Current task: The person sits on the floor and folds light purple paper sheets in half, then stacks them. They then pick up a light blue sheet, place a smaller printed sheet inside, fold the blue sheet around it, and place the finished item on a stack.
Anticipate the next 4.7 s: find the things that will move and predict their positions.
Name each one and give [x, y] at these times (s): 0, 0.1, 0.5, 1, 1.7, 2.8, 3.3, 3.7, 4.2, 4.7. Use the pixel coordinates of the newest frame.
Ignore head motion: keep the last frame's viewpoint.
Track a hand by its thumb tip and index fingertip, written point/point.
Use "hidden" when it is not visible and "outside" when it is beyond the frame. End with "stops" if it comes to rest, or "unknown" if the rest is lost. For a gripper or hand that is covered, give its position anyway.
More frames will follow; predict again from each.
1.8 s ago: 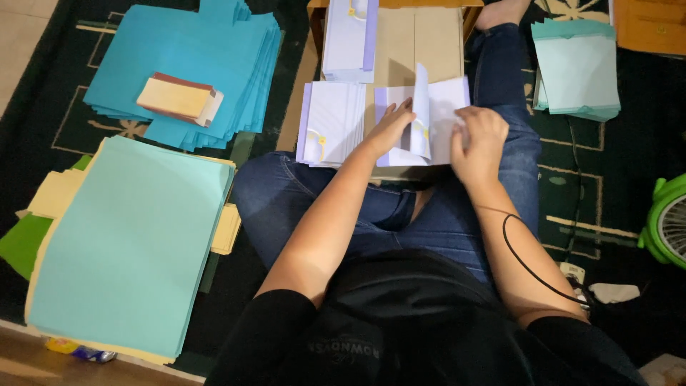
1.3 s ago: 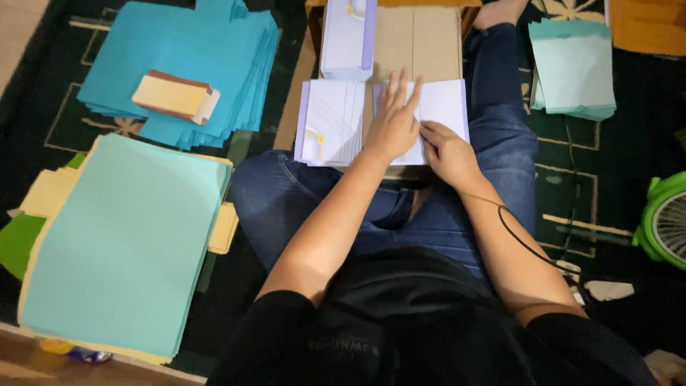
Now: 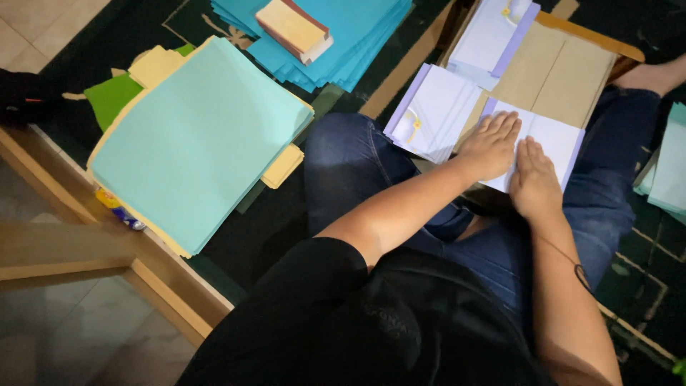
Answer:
light purple printed sheet: [502, 142] [502, 141] [504, 142] [506, 144] [442, 108] stops
light purple printed sheet: hidden hidden hidden hidden [521, 150] [513, 147] [512, 145] [516, 148] [511, 142] [494, 142]
left hand: [515, 145]/[519, 119] [512, 148]/[520, 121] [507, 203]/[535, 173] [502, 197]/[517, 185] [440, 148]/[457, 128] [530, 158]/[532, 142] [554, 137]/[539, 139] [543, 134]/[534, 135] [526, 142]/[534, 117] [511, 143]/[520, 121]
right hand: [520, 172]/[522, 141] [514, 181]/[519, 151] [554, 179]/[557, 157] [555, 179]/[554, 160] [548, 179]/[554, 162] [548, 171]/[559, 149] [533, 171]/[543, 147] [539, 172]/[556, 147] [517, 173]/[524, 157] [519, 168]/[524, 144]

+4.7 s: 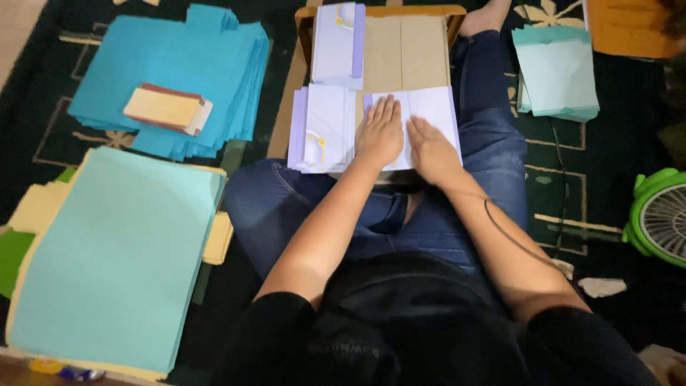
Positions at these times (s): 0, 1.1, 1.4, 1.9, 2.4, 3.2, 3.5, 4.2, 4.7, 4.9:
light purple printed sheet: [388, 130] [390, 127] [389, 130] [390, 129] [360, 109] [325, 129] stops
left hand: [399, 125]/[397, 104] [406, 127]/[408, 101] [415, 178]/[417, 151] [412, 173]/[422, 153] [367, 150]/[386, 119] [419, 126]/[421, 122] [413, 125]/[416, 122] [422, 110]/[417, 116] [407, 120]/[408, 118] [408, 116]/[406, 99]
right hand: [415, 143]/[408, 122] [417, 158]/[415, 131] [441, 145]/[443, 119] [439, 144]/[444, 119] [437, 144]/[442, 119] [431, 147]/[442, 123] [434, 147]/[458, 134] [416, 148]/[416, 123] [423, 145]/[420, 125] [417, 146]/[414, 130]

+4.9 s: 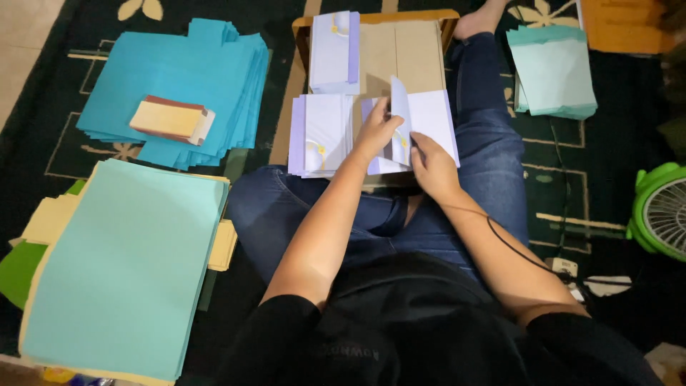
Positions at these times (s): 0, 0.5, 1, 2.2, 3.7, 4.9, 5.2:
light purple printed sheet: [393, 129] [385, 135] [385, 134] [323, 134] stops
light purple printed sheet: hidden hidden hidden [408, 132] [398, 130] [384, 135] [381, 135]
left hand: [404, 120]/[401, 104] [399, 131]/[397, 110] [397, 130]/[396, 108] [329, 173]/[344, 152] [400, 119]/[399, 112] [395, 128]/[392, 106] [394, 128]/[390, 106]
right hand: [413, 149]/[409, 133] [414, 145]/[404, 125] [417, 161]/[407, 137] [446, 142]/[444, 126] [417, 152]/[410, 132] [414, 154]/[406, 132] [406, 119]/[401, 99]

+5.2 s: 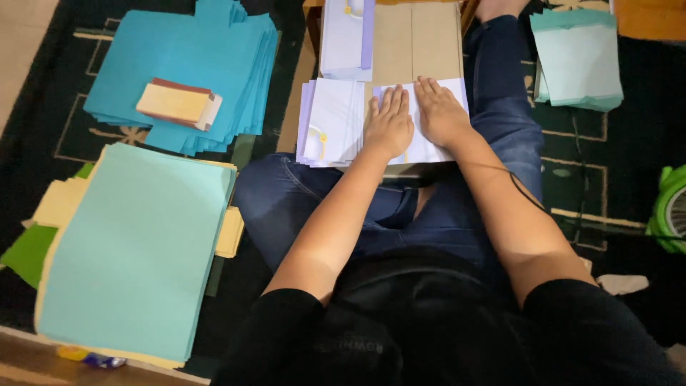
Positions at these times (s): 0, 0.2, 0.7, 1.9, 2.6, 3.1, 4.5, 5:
light purple printed sheet: [394, 123] [396, 125] [399, 124] [333, 120] stops
light purple printed sheet: hidden hidden hidden [421, 122] [409, 123] [412, 119] [392, 128] [393, 127]
left hand: [408, 116]/[405, 93] [410, 118]/[407, 94] [430, 172]/[431, 149] [365, 157]/[362, 127] [438, 105]/[430, 126] [419, 119]/[422, 125] [405, 121]/[395, 98] [404, 121]/[396, 96]
right hand: [421, 107]/[416, 85] [425, 145]/[419, 119] [462, 130]/[469, 108] [465, 127]/[474, 110] [443, 131]/[439, 114] [458, 129]/[462, 107] [412, 119]/[413, 93] [418, 132]/[432, 107]

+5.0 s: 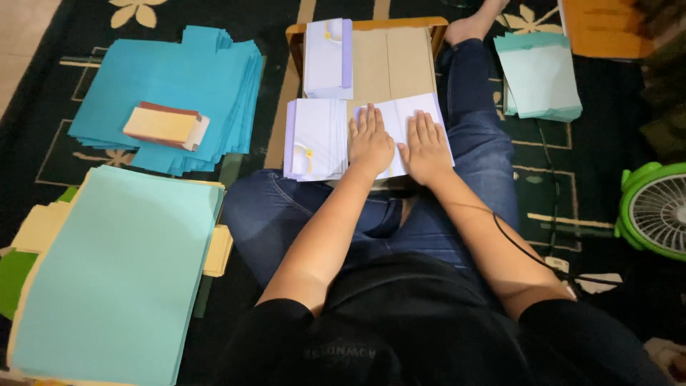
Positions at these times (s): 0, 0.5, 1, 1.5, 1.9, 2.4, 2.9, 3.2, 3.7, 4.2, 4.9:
light purple printed sheet: [376, 140] [383, 139] [375, 122] [318, 137] stops
light purple printed sheet: hidden hidden [409, 132] [403, 136] [401, 134] [393, 136] [392, 135] [391, 135] [392, 136] [379, 140] [381, 141]
light purple printed sheet: hidden hidden hidden hidden hidden hidden hidden hidden [424, 118] [418, 131] [418, 131]
left hand: [386, 134]/[377, 112] [415, 180]/[416, 152] [373, 152]/[389, 128] [369, 177]/[364, 142] [412, 136]/[410, 135] [416, 119]/[410, 125] [416, 120]/[410, 123] [415, 120]/[410, 123] [404, 132]/[405, 127] [391, 138]/[386, 116] [391, 139]/[385, 116]
right hand: [399, 144]/[411, 120] [429, 138]/[447, 117] [430, 135]/[448, 116] [429, 138]/[451, 127] [431, 144]/[446, 124] [418, 156]/[415, 124] [419, 155]/[416, 124] [418, 153]/[415, 123] [405, 148]/[431, 112] [406, 158]/[400, 138] [413, 174]/[404, 152]

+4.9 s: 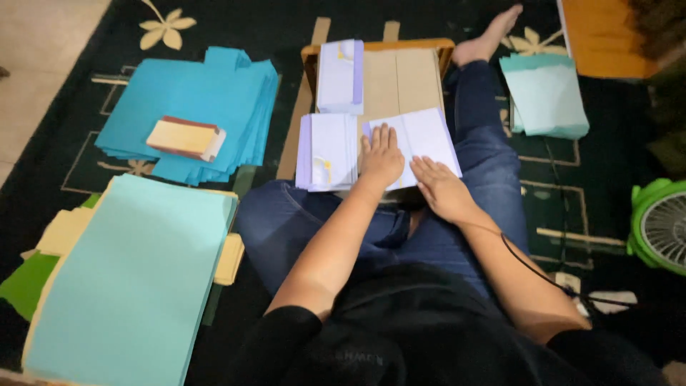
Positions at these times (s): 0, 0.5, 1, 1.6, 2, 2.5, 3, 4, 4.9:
light purple printed sheet: [388, 153] [387, 152] [331, 143] [331, 151] [328, 148] [328, 148] [328, 148] hidden hidden
light purple printed sheet: [424, 146] [421, 147] [408, 151] [414, 149] [395, 153] [396, 153] [394, 150] [340, 153] hidden
stack of folded purple sheets: [327, 153] [327, 153] [327, 153] [327, 153] [327, 153] [327, 153] [327, 153] [338, 151] [394, 120]
left hand: [397, 152]/[393, 130] [404, 178]/[421, 171] [337, 181]/[349, 165] [341, 171]/[326, 157] [392, 170]/[395, 163] [407, 196]/[398, 159] [395, 178]/[401, 163] [324, 150]/[305, 142] [388, 128]/[351, 94]
right hand: [419, 185]/[410, 164] [441, 162]/[455, 147] [443, 162]/[453, 148] [453, 161]/[457, 146] [411, 179]/[411, 159] [407, 151]/[401, 132] [418, 151]/[414, 149] [350, 171]/[353, 154] [397, 139]/[407, 112]

